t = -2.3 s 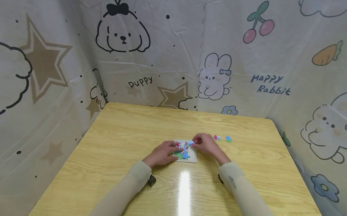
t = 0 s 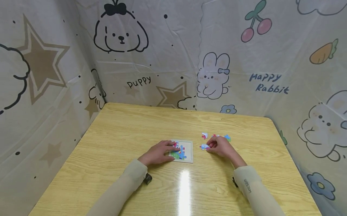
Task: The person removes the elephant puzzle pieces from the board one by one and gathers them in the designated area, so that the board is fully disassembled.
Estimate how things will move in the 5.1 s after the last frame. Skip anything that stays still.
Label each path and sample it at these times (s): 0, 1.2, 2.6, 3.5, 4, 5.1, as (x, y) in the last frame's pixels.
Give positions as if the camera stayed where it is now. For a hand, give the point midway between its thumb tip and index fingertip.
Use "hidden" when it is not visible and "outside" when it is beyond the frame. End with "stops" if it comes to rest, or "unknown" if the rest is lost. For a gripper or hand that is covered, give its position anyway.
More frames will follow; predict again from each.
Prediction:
right hand: (206, 147) (202, 144) (182, 148) (182, 148) (181, 148) (187, 145)

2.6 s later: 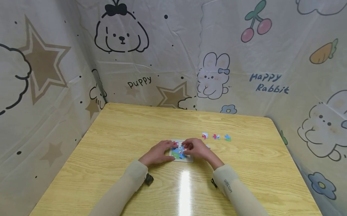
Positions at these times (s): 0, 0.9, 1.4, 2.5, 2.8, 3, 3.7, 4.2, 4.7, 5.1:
blue puzzle piece with elephant eyes: (181, 148) (181, 148) (181, 148) (186, 147) (190, 146) (193, 146) (208, 147) (215, 148) stops
right hand: (182, 148) (182, 148) (182, 148) (187, 145) (191, 145) (194, 145) (209, 144) (215, 145) (217, 146) (217, 147)

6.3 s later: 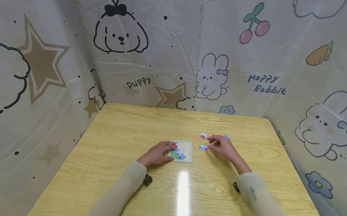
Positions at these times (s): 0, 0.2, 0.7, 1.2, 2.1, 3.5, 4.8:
blue and green puzzle piece with dark spot: (181, 156) (181, 156) (181, 156) (180, 156) (181, 156) (187, 154) (221, 151)
right hand: (207, 142) (197, 144) (184, 151) (181, 153) (181, 155) (188, 153) (221, 149)

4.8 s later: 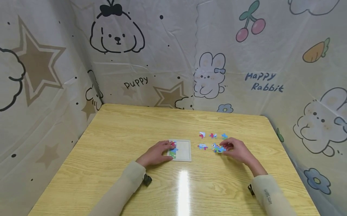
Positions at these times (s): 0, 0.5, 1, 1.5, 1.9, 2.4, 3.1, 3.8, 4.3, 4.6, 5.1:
blue and green puzzle piece with dark spot: (220, 149) (226, 148) stops
right hand: (220, 148) (225, 146) (226, 147) (225, 148) (225, 147) (224, 145) (201, 140) (178, 144) stops

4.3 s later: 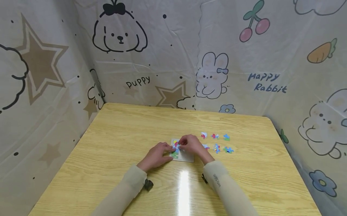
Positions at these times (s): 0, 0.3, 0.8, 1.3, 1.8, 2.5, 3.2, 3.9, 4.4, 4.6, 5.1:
red, yellow and blue puzzle piece: (177, 143) (176, 144) (176, 144) (177, 144) (177, 143) (177, 143) (177, 142) (189, 147) (201, 154) (204, 156) (204, 158)
right hand: (178, 145) (178, 145) (178, 145) (178, 143) (178, 143) (178, 143) (177, 142) (189, 145) (202, 152) (205, 154) (205, 157)

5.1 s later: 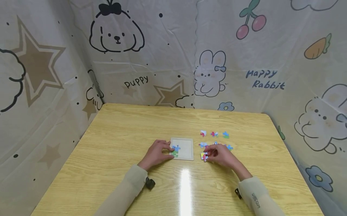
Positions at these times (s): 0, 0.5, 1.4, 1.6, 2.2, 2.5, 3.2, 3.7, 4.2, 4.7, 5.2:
plain blue puzzle piece: (176, 148) (176, 148) (176, 148) (176, 148) (176, 148) (176, 149) (177, 148) (177, 148) (178, 147) (183, 146) (194, 146)
right hand: (204, 155) (204, 157) (203, 150) (199, 147) (179, 146) (178, 147) (178, 148) (178, 147) (179, 147) (184, 146) (194, 146)

